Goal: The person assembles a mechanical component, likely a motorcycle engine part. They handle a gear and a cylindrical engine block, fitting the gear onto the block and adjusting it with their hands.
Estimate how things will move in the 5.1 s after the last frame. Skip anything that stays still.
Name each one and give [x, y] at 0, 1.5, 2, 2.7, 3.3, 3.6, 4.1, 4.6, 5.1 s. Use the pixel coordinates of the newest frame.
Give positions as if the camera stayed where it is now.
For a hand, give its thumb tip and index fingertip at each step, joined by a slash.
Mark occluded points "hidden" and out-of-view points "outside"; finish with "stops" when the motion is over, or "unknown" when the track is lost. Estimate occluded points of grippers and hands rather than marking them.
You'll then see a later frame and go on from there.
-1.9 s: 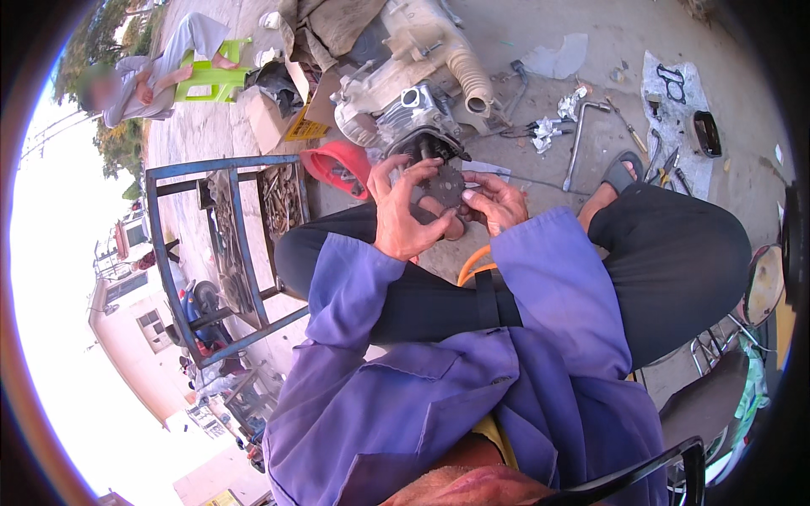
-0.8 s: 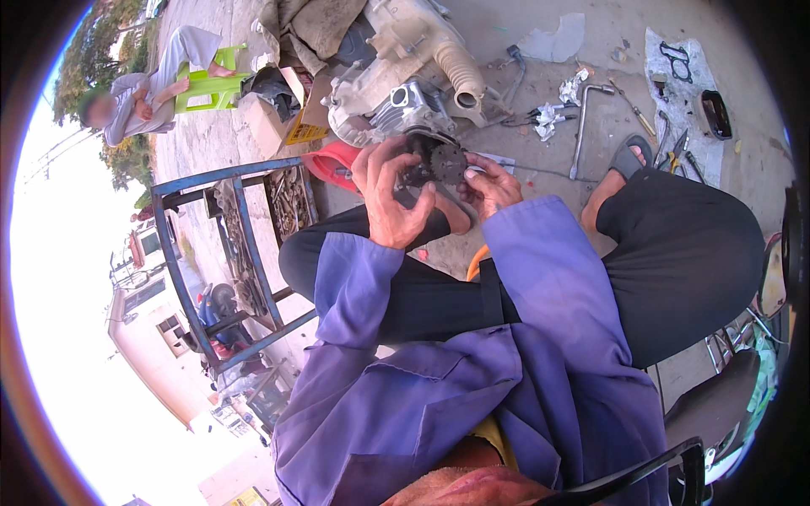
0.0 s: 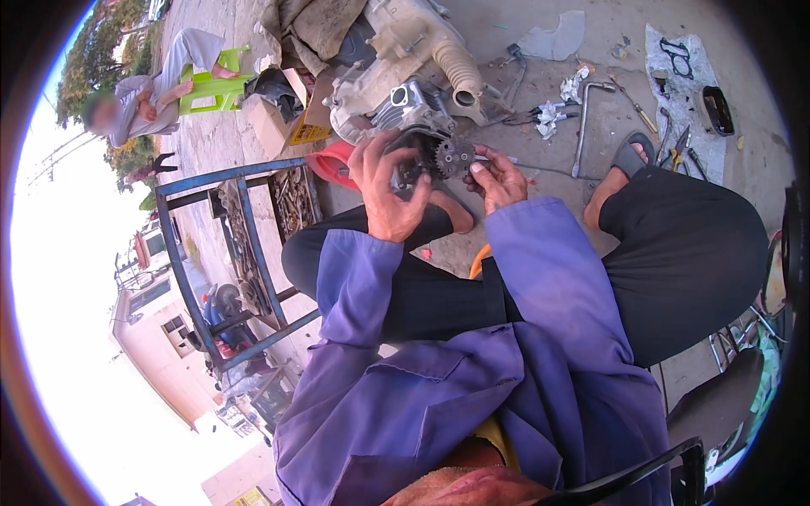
dark metal sprocket gear: [454, 157] [460, 154] [455, 155] [465, 152] [468, 146] [471, 140] [478, 136] [472, 141] [460, 147]
right hand: [472, 166]/[473, 147] [475, 169]/[471, 156] [471, 169]/[473, 153] [480, 166]/[469, 156] [481, 159]/[470, 163] [485, 156]/[475, 159] [492, 155]/[475, 154] [486, 153]/[474, 149] [472, 159]/[467, 144]

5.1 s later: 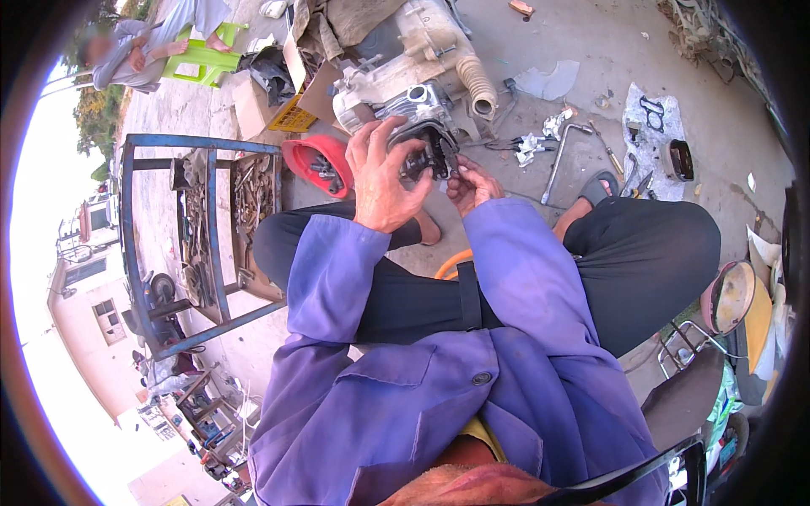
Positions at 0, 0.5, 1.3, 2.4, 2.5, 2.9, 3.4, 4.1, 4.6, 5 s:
dark metal sprocket gear: [449, 157] [442, 159] [491, 147] [455, 163] [445, 168] [422, 175] [420, 164] stops
left hand: [422, 175]/[419, 148] [424, 162]/[423, 139] [460, 175]/[457, 164] [427, 153]/[438, 141] [425, 152]/[436, 139] [424, 151]/[447, 139] [422, 150]/[448, 143] [425, 143]/[445, 138] stops
right hand: [460, 170]/[455, 156] [456, 174]/[453, 160] [501, 167]/[498, 153] [470, 177]/[465, 167] [462, 180]/[458, 169] [440, 183]/[438, 171] [437, 173]/[436, 164] stops

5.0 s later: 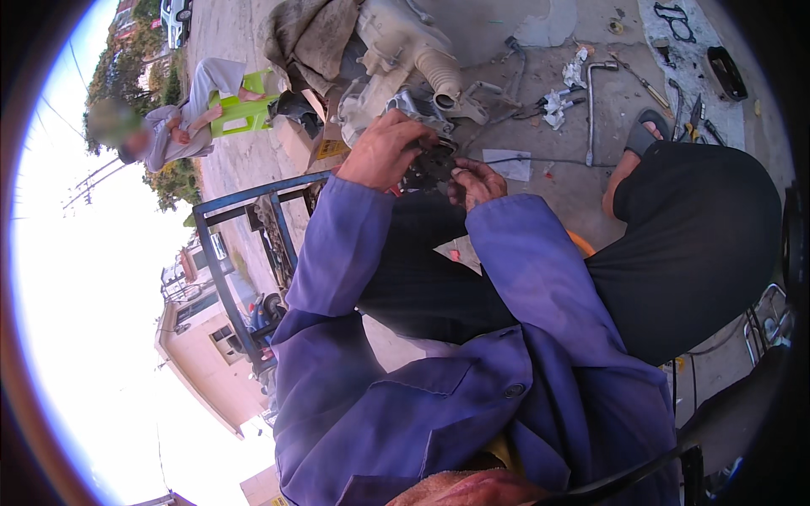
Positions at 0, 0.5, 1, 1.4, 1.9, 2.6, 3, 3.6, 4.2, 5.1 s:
dark metal sprocket gear: [437, 163] [465, 164] [484, 145] [488, 140] [473, 142] [444, 151] [443, 152] [444, 151] [451, 143] [466, 119]
left hand: [416, 154]/[432, 138] [421, 150]/[435, 134] [429, 142]/[441, 127] [431, 143]/[443, 127] [427, 145]/[439, 129] [409, 156]/[419, 136] [406, 154]/[415, 134] [407, 154]/[416, 135] [408, 151]/[417, 132] [438, 157]/[448, 136]
right hand: [455, 171]/[454, 162] [483, 168]/[474, 168] [502, 155]/[492, 162] [506, 151]/[494, 158] [487, 153]/[482, 141] [460, 160]/[460, 143] [460, 161]/[460, 143] [461, 162]/[461, 144] [469, 153]/[470, 133] [483, 134]/[490, 108]

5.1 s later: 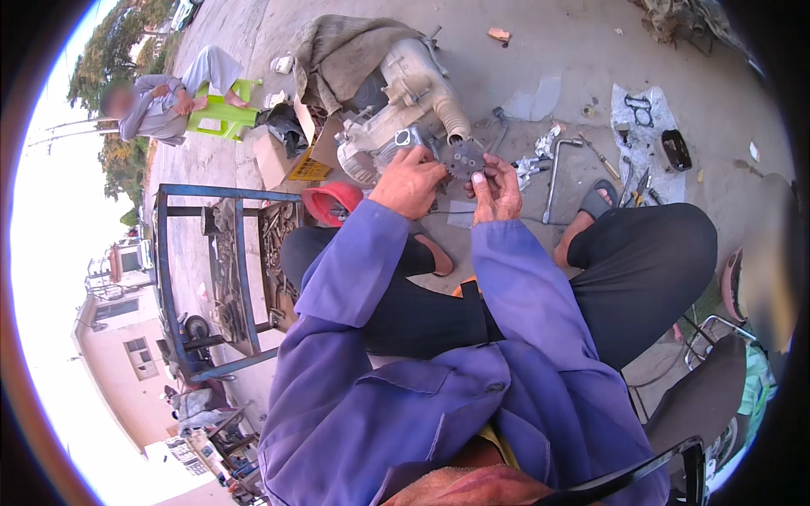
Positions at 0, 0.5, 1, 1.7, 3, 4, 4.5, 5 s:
dark metal sprocket gear: [464, 161] [431, 153] [372, 173] [391, 154] stops
left hand: [430, 190]/[444, 172] [412, 178]/[405, 159] [348, 175]/[352, 163] [357, 155]/[366, 147] [362, 154]/[368, 145] [362, 156]/[367, 149] stops
right hand: [477, 175]/[487, 156] [444, 174]/[460, 142] [398, 181]/[402, 168] [408, 168]/[415, 159] [452, 166]/[451, 152] unknown

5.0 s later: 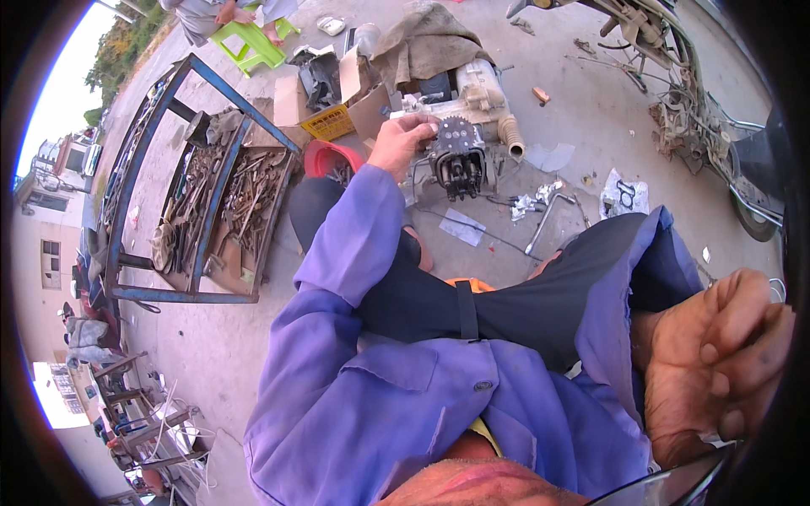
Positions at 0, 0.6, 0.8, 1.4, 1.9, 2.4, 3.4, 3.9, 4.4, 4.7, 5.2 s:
dark metal sprocket gear: [456, 135] [451, 136] [453, 144] [477, 184] [491, 200] [500, 202] [458, 214] [460, 209] [459, 207] [457, 207] [450, 207]
left hand: [431, 127]/[434, 124] [429, 128]/[433, 126] [434, 137]/[438, 134] [460, 190]/[458, 186] [486, 216]/[485, 178] [492, 220]/[497, 178] [463, 227]/[474, 190] [456, 200]/[468, 182] [466, 187]/[475, 179] [468, 181]/[471, 175] [465, 172]/[470, 166]
right hand: [685, 452]/[701, 452] [726, 359]/[736, 365] [605, 207]/[612, 196] [482, 199]/[481, 197] [494, 203]/[482, 196] [495, 202]/[483, 190] [470, 219]/[460, 209] [466, 219]/[465, 212] [468, 217]/[463, 213] [461, 218]/[461, 217] [464, 217]/[455, 210]

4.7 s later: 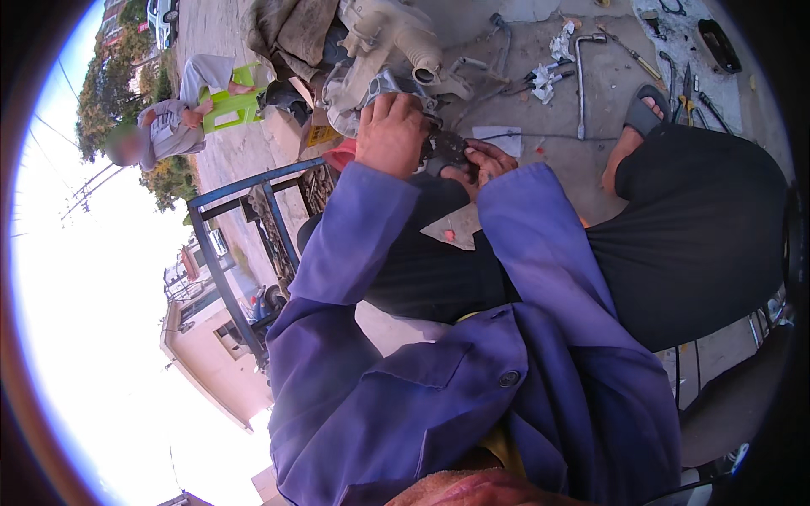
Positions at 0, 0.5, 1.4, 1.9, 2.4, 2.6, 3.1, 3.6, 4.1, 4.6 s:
dark metal sprocket gear: [451, 148] [444, 152] [422, 141] stops
left hand: [422, 132]/[422, 121] [408, 129]/[409, 118] [411, 128]/[416, 117] [406, 137]/[414, 126] [406, 140]/[414, 127] [407, 142]/[414, 128] [405, 140]/[413, 128] [397, 147]/[404, 133] [393, 148]/[398, 139] [398, 152]/[402, 143]
right hand: [457, 161]/[466, 150] [463, 155]/[456, 147] [438, 144]/[438, 138] [442, 144]/[438, 139] [438, 142]/[434, 139] [436, 141]/[434, 138] [440, 142]/[435, 138] [438, 143]/[433, 141] [433, 142]/[429, 140] [431, 143]/[429, 142]

